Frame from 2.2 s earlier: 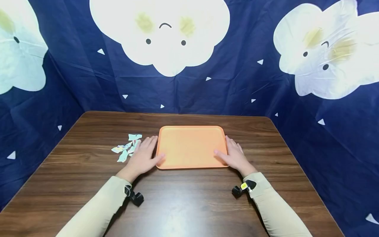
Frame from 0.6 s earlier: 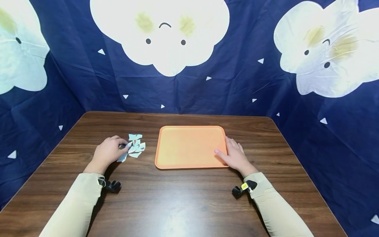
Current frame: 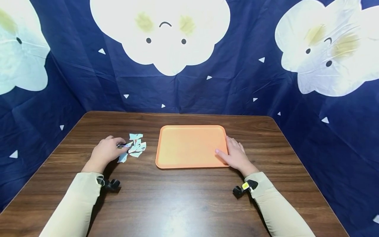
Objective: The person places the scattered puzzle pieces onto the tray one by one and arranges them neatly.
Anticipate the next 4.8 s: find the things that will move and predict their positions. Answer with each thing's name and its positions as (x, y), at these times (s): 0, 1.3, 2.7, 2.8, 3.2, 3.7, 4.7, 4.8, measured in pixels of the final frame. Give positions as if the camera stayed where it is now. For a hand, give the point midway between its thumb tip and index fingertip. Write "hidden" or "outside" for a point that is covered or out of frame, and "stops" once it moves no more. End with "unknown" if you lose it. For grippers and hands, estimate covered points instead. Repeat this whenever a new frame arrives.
patterned pale blue puzzle piece: (124, 145) (125, 144) (153, 133) (155, 133) (165, 131) (172, 132) (177, 134) (177, 135)
left hand: (120, 146) (120, 146) (148, 135) (150, 134) (161, 133) (168, 132) (172, 134) (172, 134)

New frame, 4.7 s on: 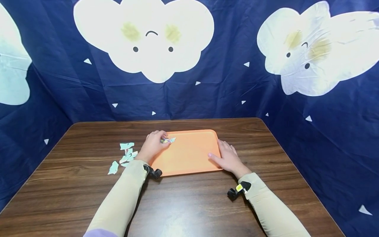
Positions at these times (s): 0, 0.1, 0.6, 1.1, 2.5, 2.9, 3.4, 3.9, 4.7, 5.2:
wide pale blue puzzle piece with dark mark: (127, 145) (127, 145) (127, 145) (127, 145) (127, 145) (127, 145) (127, 145) (127, 145) (125, 141) (134, 140)
left hand: (163, 140) (163, 140) (163, 140) (164, 141) (149, 139) (126, 143) (116, 145) (116, 145) (116, 141) (125, 139)

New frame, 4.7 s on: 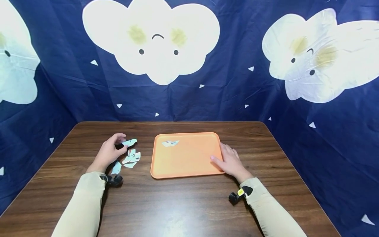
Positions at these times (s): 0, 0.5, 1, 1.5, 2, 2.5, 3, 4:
wide pale blue puzzle piece with dark mark: (129, 142) (137, 141) (150, 141) (165, 140) (173, 140) (181, 140) (185, 142) (188, 144)
left hand: (119, 142) (128, 140) (142, 140) (156, 138) (166, 138) (173, 138) (179, 140) (182, 143)

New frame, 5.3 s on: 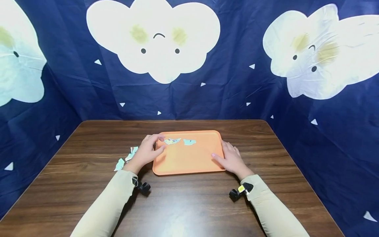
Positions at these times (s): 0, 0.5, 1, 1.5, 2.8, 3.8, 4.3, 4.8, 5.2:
plain pale blue puzzle piece: (120, 165) (120, 165) (120, 165) (120, 165) (131, 151) (159, 141) (171, 139) (183, 137) (191, 136)
left hand: (159, 143) (139, 149) (123, 157) (115, 162) (122, 148) (151, 138) (164, 135) (177, 134) (185, 132)

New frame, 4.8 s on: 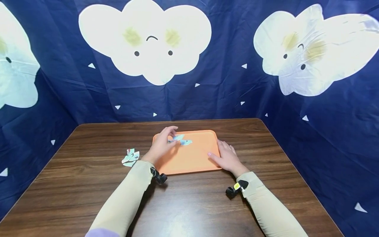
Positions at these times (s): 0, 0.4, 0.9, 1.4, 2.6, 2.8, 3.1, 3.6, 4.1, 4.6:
plain pale blue puzzle piece: (178, 138) (186, 136) (195, 137) (199, 140) stops
left hand: (172, 134) (180, 133) (189, 133) (193, 136) (195, 139) (193, 138) (185, 136) (161, 141) (143, 151) (127, 157)

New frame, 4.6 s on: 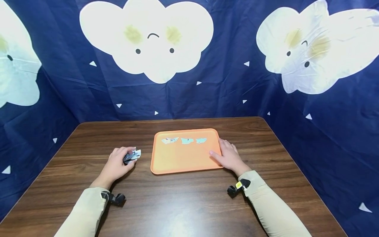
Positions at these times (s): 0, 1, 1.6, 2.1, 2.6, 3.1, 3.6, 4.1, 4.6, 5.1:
triangular pale blue puzzle piece: (130, 163) (130, 163) (132, 163) (132, 163) (135, 165) (134, 165) (135, 164) (144, 156) (155, 152) (165, 145)
left hand: (128, 156) (127, 161) (129, 164) (126, 163) (128, 165) (129, 166) (129, 166) (138, 159) (150, 154) (160, 147)

